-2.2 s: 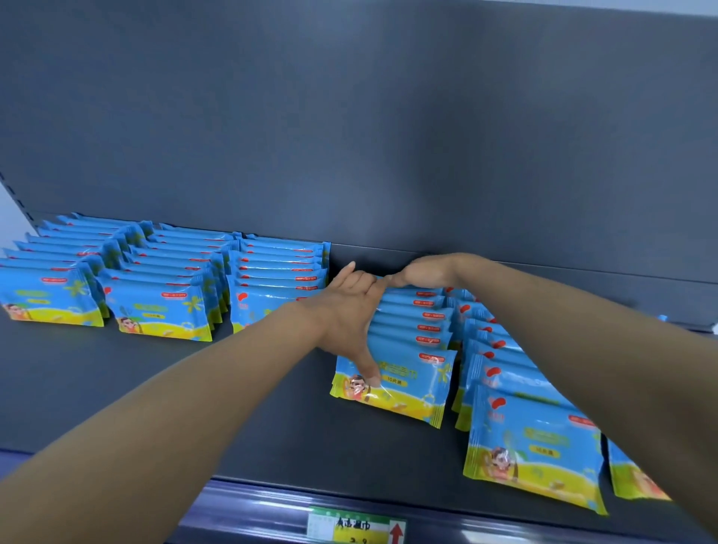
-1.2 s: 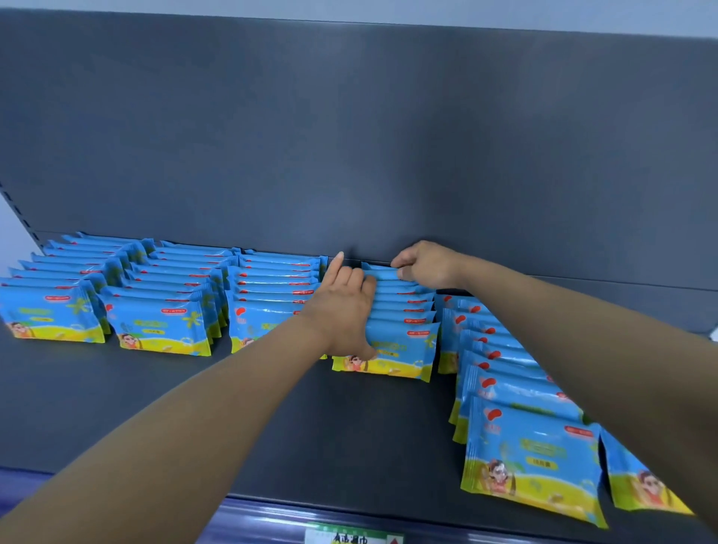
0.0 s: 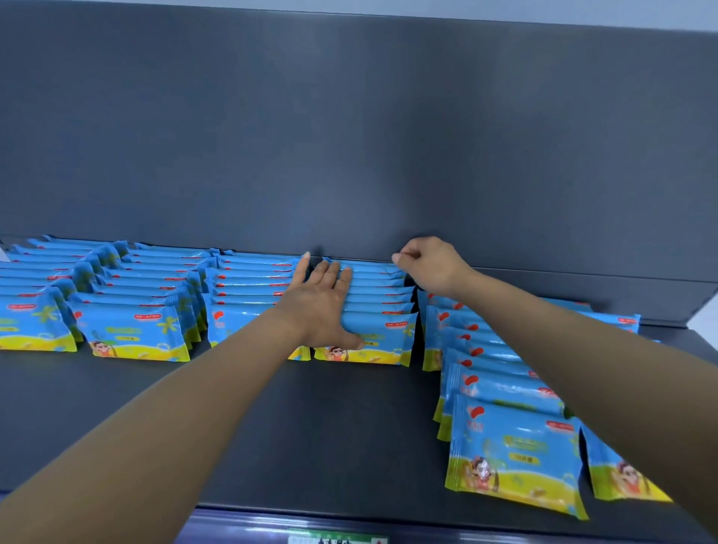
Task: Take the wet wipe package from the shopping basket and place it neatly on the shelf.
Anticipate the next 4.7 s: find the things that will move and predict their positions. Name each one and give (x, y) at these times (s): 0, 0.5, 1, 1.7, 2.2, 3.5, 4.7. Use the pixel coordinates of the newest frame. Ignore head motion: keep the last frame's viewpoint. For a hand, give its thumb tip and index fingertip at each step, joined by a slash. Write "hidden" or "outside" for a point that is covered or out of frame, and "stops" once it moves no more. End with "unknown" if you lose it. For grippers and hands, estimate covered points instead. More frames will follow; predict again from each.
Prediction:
row of blue wet wipe packs: (503, 404) (503, 404) (503, 404) (503, 404) (502, 393) (494, 394) (480, 341)
left hand: (369, 337)/(351, 259) (322, 338)/(312, 258) (294, 324)/(296, 270) (501, 434)/(487, 336) (505, 442)/(486, 352) (493, 447)/(482, 344) (488, 390)/(479, 307)
right hand: (395, 253)/(401, 264) (382, 328)/(378, 281) (380, 321)/(381, 283) (498, 325)/(494, 287) (463, 327)/(477, 301) (457, 331)/(476, 342) (487, 292)/(483, 291)

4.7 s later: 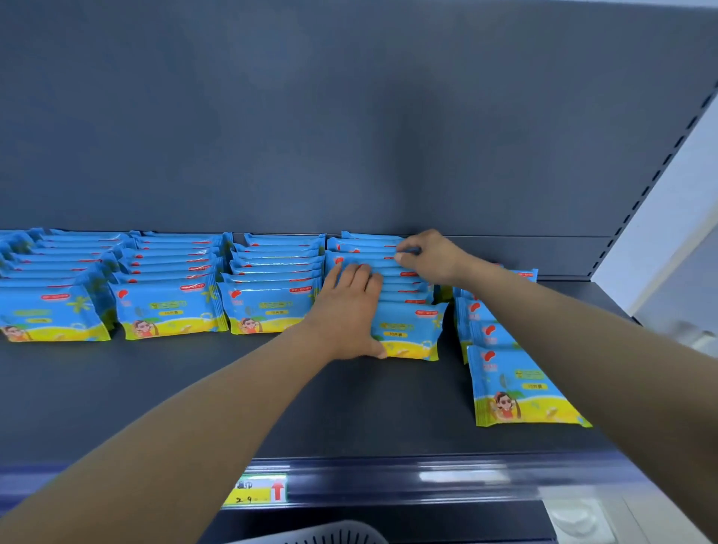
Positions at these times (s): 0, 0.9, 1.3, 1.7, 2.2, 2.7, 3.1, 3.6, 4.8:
left hand: (390, 342)/(383, 267) (389, 337)/(378, 267) (385, 338)/(374, 272) (385, 333)/(381, 258) (383, 337)/(378, 262) (379, 339)/(376, 261) (382, 334)/(380, 251) stops
right hand: (396, 256)/(396, 256) (404, 250)/(399, 242) (421, 246)/(414, 249) (406, 247)/(413, 249) (428, 246)/(421, 251) (424, 248)/(419, 251) (419, 232)/(420, 236) (403, 234)/(413, 238) (436, 244)/(433, 245)

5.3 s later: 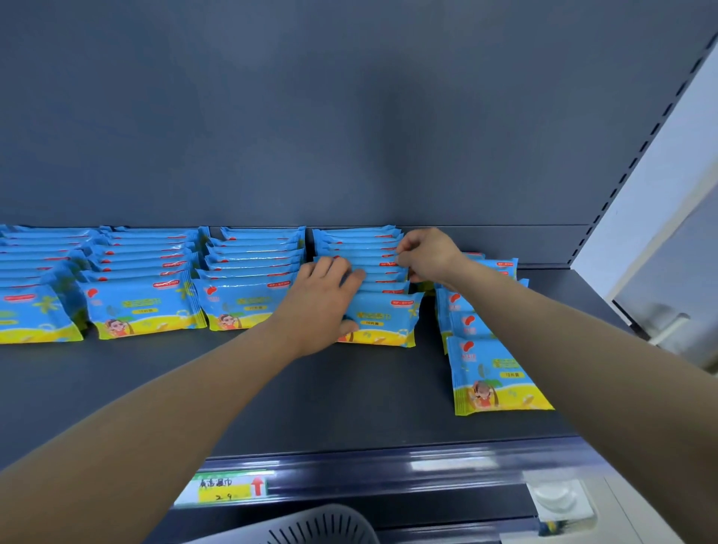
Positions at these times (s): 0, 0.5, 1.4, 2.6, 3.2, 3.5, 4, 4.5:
left hand: (361, 324)/(362, 268) (363, 315)/(362, 253) (339, 336)/(339, 291) (222, 312)/(221, 275) (259, 322)/(249, 270) (335, 320)/(326, 260) (378, 320)/(379, 248) (358, 316)/(377, 247)
right hand: (400, 255)/(397, 257) (401, 264)/(401, 265) (414, 262)/(409, 263) (375, 295)/(354, 270) (386, 302)/(370, 270) (398, 263)/(400, 245) (402, 227)/(400, 218) (398, 221)/(400, 228)

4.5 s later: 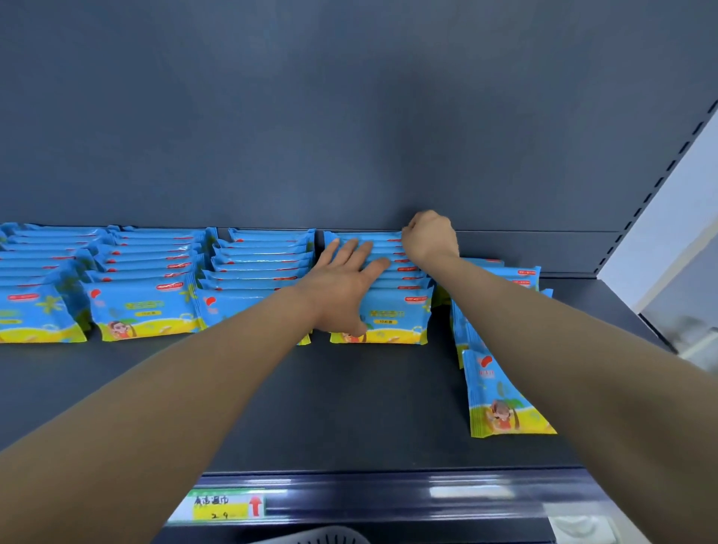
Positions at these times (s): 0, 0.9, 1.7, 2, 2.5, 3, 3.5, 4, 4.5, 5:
row of blue wet wipe packs: (491, 357) (491, 357) (491, 357) (491, 357) (491, 357) (491, 357) (511, 349) (499, 332) (490, 312) (490, 280)
left hand: (368, 325)/(389, 252) (367, 326)/(388, 255) (368, 325)/(386, 255) (370, 334)/(386, 252) (475, 378)/(480, 309) (522, 402)/(525, 328) (519, 398)/(491, 314) (525, 367)/(490, 311) (505, 348)/(480, 294) (486, 307)/(478, 243)
right hand: (412, 225)/(414, 232) (421, 228)/(419, 234) (439, 227)/(431, 231) (474, 245)/(459, 247) (495, 281)/(480, 275) (598, 331)/(592, 299) (538, 305)/(537, 283) (506, 289)/(497, 286) (497, 275)/(489, 272) (503, 221)/(488, 247)

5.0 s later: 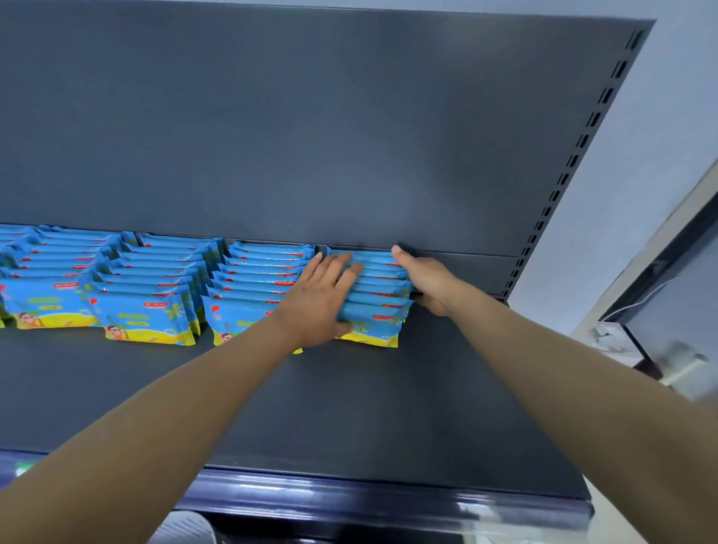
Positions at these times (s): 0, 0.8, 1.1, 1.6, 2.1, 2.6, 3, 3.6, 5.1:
row of blue wet wipe packs: (371, 297) (364, 302) (363, 301) (364, 303) (364, 303) (364, 303) (362, 303) (363, 305) (354, 304)
left hand: (356, 324)/(358, 262) (366, 318)/(355, 256) (364, 325)/(356, 256) (360, 329)/(354, 257) (358, 331)/(353, 258) (358, 326)/(355, 258) (356, 322)/(370, 282) (360, 322)/(360, 284) (254, 330)/(261, 265)
right hand: (383, 243)/(385, 265) (398, 259)/(389, 267) (403, 268)/(389, 268) (385, 270)/(389, 274) (400, 270)/(398, 272) (387, 281)/(395, 280) (394, 281)/(393, 279) (406, 283)/(402, 286) (353, 324)/(343, 283)

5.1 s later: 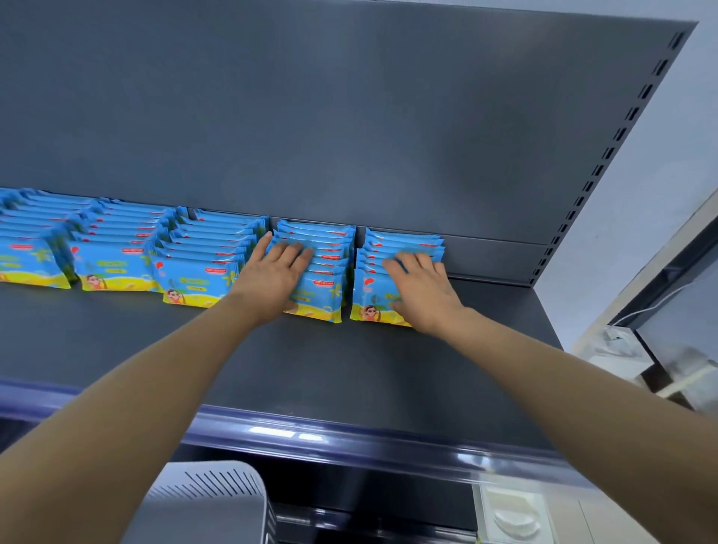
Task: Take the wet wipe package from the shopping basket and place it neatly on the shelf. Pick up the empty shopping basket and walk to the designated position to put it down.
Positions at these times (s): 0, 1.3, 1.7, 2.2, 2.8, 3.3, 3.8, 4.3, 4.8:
gray plastic shopping basket: (196, 514) (196, 514) (196, 514) (196, 514) (235, 497) (267, 504) outside outside hidden
left hand: (300, 299)/(309, 240) (290, 313)/(303, 250) (275, 504)/(283, 404) outside outside outside outside outside unknown
right hand: (394, 297)/(385, 259) (394, 300)/(398, 251) (394, 465)/(405, 355) outside/(199, 530) outside/(267, 542) outside outside unknown

